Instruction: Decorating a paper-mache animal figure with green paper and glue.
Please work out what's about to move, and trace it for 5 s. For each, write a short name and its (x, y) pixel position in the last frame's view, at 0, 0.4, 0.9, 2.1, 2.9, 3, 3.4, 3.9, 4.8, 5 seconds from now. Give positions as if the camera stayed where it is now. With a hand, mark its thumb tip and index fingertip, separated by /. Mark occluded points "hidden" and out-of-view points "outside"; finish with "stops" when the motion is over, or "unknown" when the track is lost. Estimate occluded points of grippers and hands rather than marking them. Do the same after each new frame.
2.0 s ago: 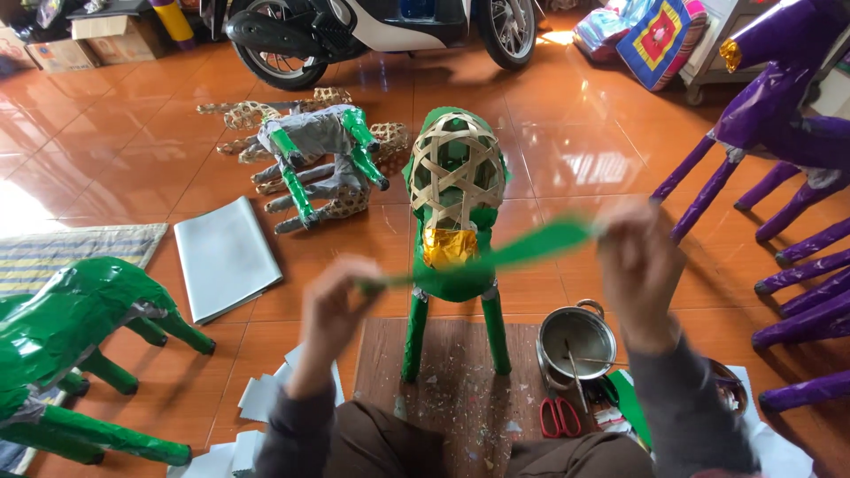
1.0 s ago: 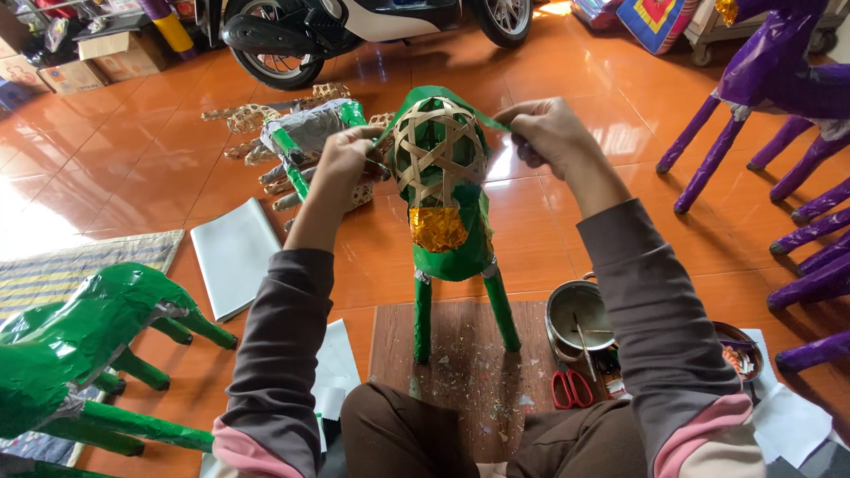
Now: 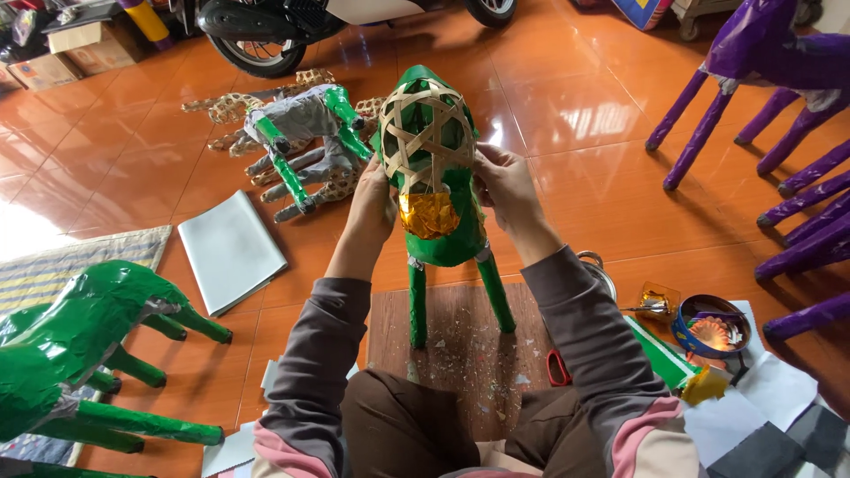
small folded white-backed green paper: hidden (276, 418) (276, 418) (301, 429) (319, 438) (321, 439) (292, 435) (302, 443) stops
stack of white-backed green paper strips: hidden hidden hidden hidden (303, 385) (303, 385) (303, 385) (305, 384) (335, 351) (421, 356)
left hand: (389, 158)/(398, 138) (412, 173)/(382, 131) (419, 181)/(389, 139) (290, 416)/(283, 414) (292, 462)/(280, 463) (290, 460)/(277, 460) (308, 399)/(298, 395) (334, 408)/(333, 398) (343, 369)/(335, 357) (410, 368)/(410, 351)
right hand: (471, 150)/(459, 150) (494, 167)/(478, 133) (500, 183)/(494, 139) (522, 417)/(517, 402) (546, 403)/(541, 398) (546, 401)/(542, 397) (541, 403)/(536, 399) (544, 403)/(538, 399) (406, 386)/(402, 344) (422, 355)/(417, 330)

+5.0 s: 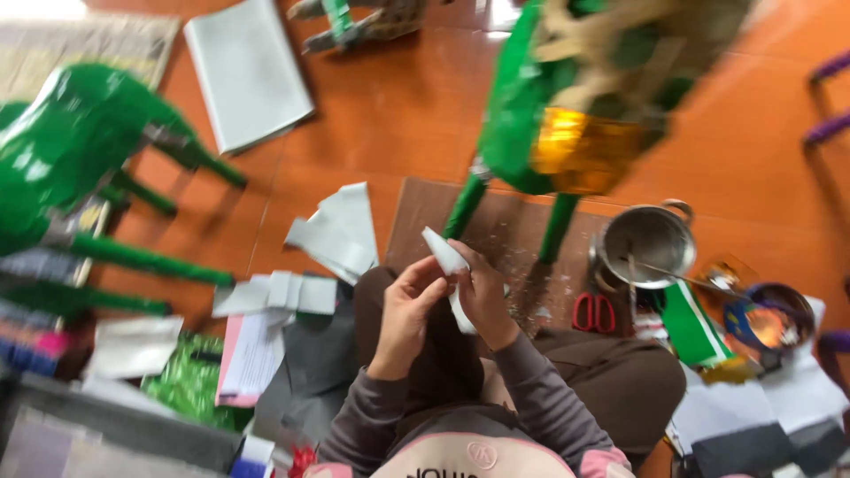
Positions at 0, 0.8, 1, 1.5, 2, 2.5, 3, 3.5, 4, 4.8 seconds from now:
stack of white-backed green paper strips: (452, 268) (503, 321) (506, 326) (504, 291) (511, 280) (500, 306) (501, 293) (504, 283) (516, 283) (509, 291)
left hand: (439, 280)/(441, 260) (490, 265)/(498, 264) (487, 265)/(493, 262) (480, 260)/(486, 261) (479, 262)/(485, 261) (473, 260)/(479, 255) (471, 258)/(474, 253) (473, 256)/(478, 253) (483, 265)/(489, 262) (508, 281)/(500, 258)
right hand: (454, 270)/(456, 242) (526, 291)/(528, 272) (520, 293)/(536, 279) (522, 297)/(524, 295) (548, 287)/(548, 288) (515, 311)/(531, 304) (494, 323)/(515, 302) (526, 297)/(534, 290) (557, 279)/(577, 266) (533, 283)/(533, 280)

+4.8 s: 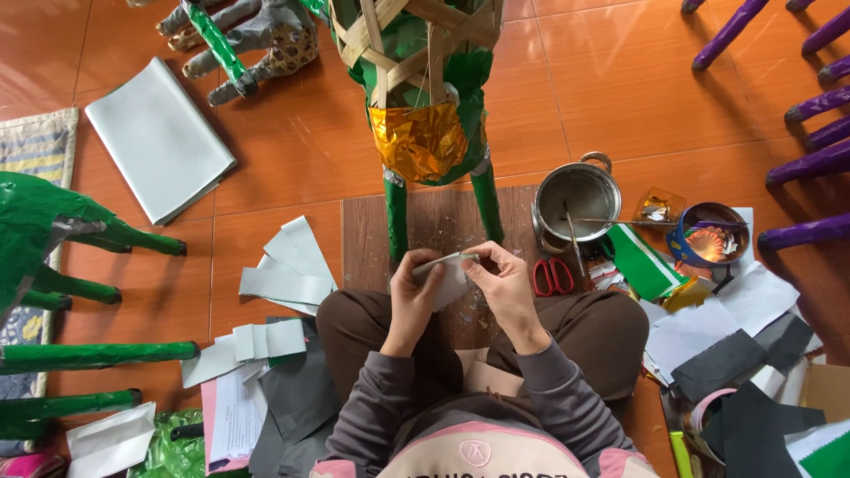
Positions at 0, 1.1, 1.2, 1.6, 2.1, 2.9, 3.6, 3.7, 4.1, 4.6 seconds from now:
stack of white-backed green paper strips: (446, 276) (454, 267) (451, 268) (407, 260) (417, 274) (409, 254) (421, 263) (423, 261) (431, 288) (475, 288)
red-handled scissors: (550, 262) (550, 262) (550, 262) (550, 262) (550, 262) (512, 308) (506, 327) (508, 326) (494, 318) (523, 269)
left hand: (442, 267)/(430, 248) (438, 238)/(397, 212) (427, 245)/(414, 224) (352, 232)/(371, 214) (346, 242)/(372, 233) (410, 257)/(400, 225) (425, 269)/(420, 232) (425, 272)/(420, 235) (438, 295)/(443, 257) (478, 303)/(473, 263)
right hand: (463, 262)/(463, 260) (452, 267)/(455, 246) (449, 265)/(449, 242) (431, 291)/(435, 247) (482, 286)/(476, 275) (502, 333)/(498, 306) (531, 349)/(491, 346) (537, 338)/(495, 345) (520, 316)/(483, 341) (496, 290)/(504, 265)

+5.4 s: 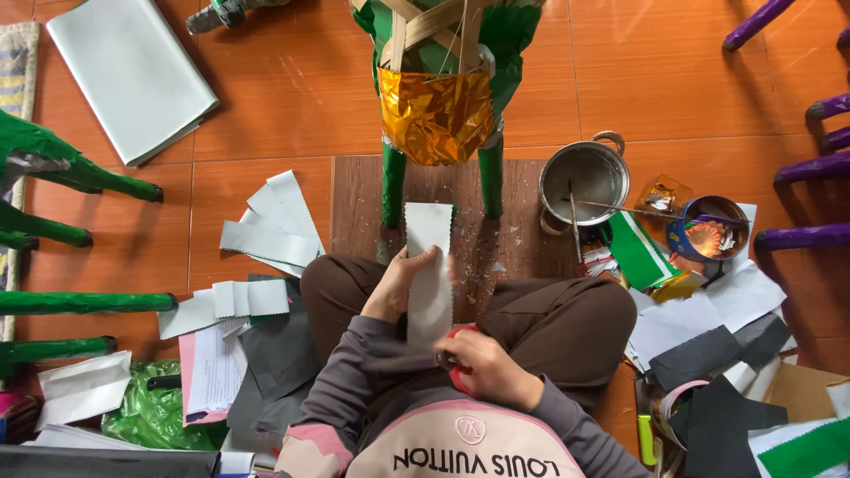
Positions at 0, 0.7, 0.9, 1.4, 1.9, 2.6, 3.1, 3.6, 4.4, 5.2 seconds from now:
stack of white-backed green paper strips: (429, 272) (429, 268) (441, 286) (423, 281) (493, 283) (502, 269) (489, 263) stops
green paper strip with white back: hidden hidden hidden hidden hidden hidden (452, 255) (445, 251) (446, 235) (453, 250)
red-handled scissors: (456, 348) (505, 330) (498, 316) (521, 237) (537, 240) stops
wooden glue brush: (575, 222) (575, 222) (575, 222) (575, 222) (575, 222) (579, 223) (571, 223) (449, 236) (466, 297) (461, 222)
left hand: (434, 247)/(444, 248) (420, 257)/(436, 275) (444, 279)/(445, 305) (423, 252)/(420, 254) (477, 300)/(481, 302) (474, 280)/(471, 276) (443, 266)/(446, 266) (445, 273)/(442, 271) (442, 265)/(451, 264) (450, 277)/(459, 273)
right hand: (455, 369)/(441, 347) (524, 353)/(485, 340) (523, 335)/(480, 333) (511, 244)/(523, 231) (509, 241)/(491, 233) (568, 253)/(579, 239) (566, 272)/(558, 257) (479, 264)/(471, 249) (494, 333)/(490, 322) (479, 257)/(470, 240)

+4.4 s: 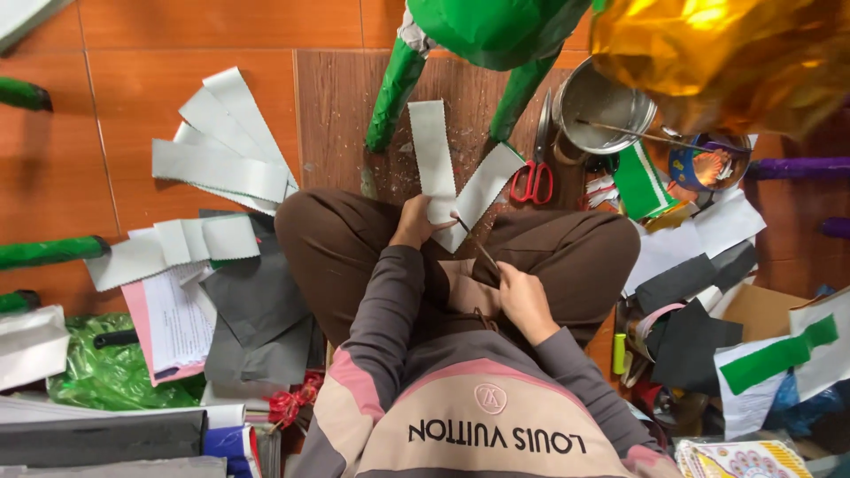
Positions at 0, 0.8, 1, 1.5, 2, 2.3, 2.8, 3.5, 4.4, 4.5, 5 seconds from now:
green paper strip with white back: (433, 159) (441, 177) (443, 177) (443, 166) (475, 193) (479, 192) hidden hidden hidden hidden hidden
wooden glue brush: (477, 243) (478, 156) (511, 161) (607, 178) (703, 256) (703, 256) (703, 256) (703, 256) (607, 156) (603, 152) (587, 136)
left hand: (430, 195)/(439, 192) (438, 208)/(447, 202) (440, 208)/(450, 203) (437, 190)/(449, 184) (448, 179)/(466, 179) (453, 203)/(440, 166) unknown
right hand: (498, 274)/(492, 262) (478, 189)/(468, 168) (490, 196)/(480, 170) (576, 205)/(584, 191) (504, 230)/(492, 222) (536, 204)/(534, 196) unknown

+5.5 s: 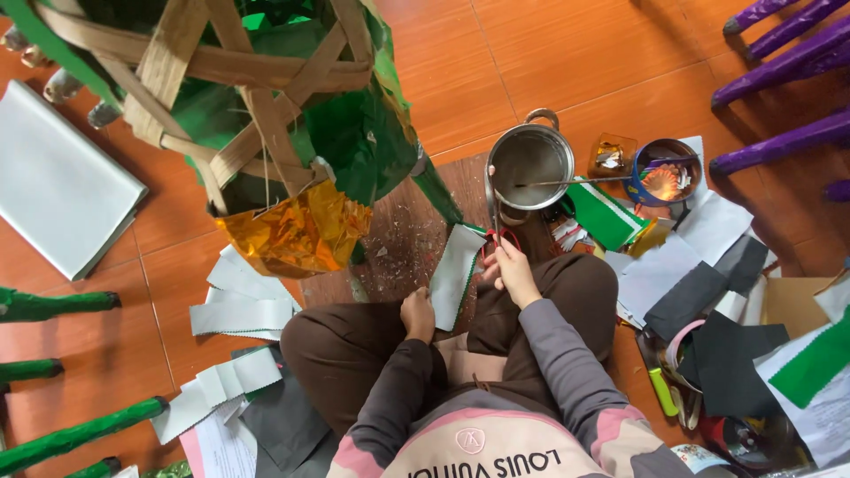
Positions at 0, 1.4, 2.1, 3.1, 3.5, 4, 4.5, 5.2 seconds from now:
stack of white-backed green paper strips: (454, 275) (437, 277) stops
green paper strip with white back: hidden (414, 259) (428, 289) (419, 273) (415, 260) (400, 246) (380, 286) outside
wooden glue brush: (494, 212) (410, 239) (454, 318) (418, 253) (413, 238) (508, 193) (501, 224) (477, 329)
left hand: (429, 296)/(426, 293) (421, 287)/(423, 287) (413, 285)/(420, 285) (416, 292)/(425, 289) (408, 303)/(416, 290) (399, 258)/(394, 254) (374, 296)/(355, 276) outside
right hand: (498, 246)/(491, 235) (443, 259)/(426, 249) (475, 338)/(469, 327) (447, 276)/(423, 259) (432, 260)/(421, 243) (506, 229)/(513, 197) (411, 270)/(405, 269) outside

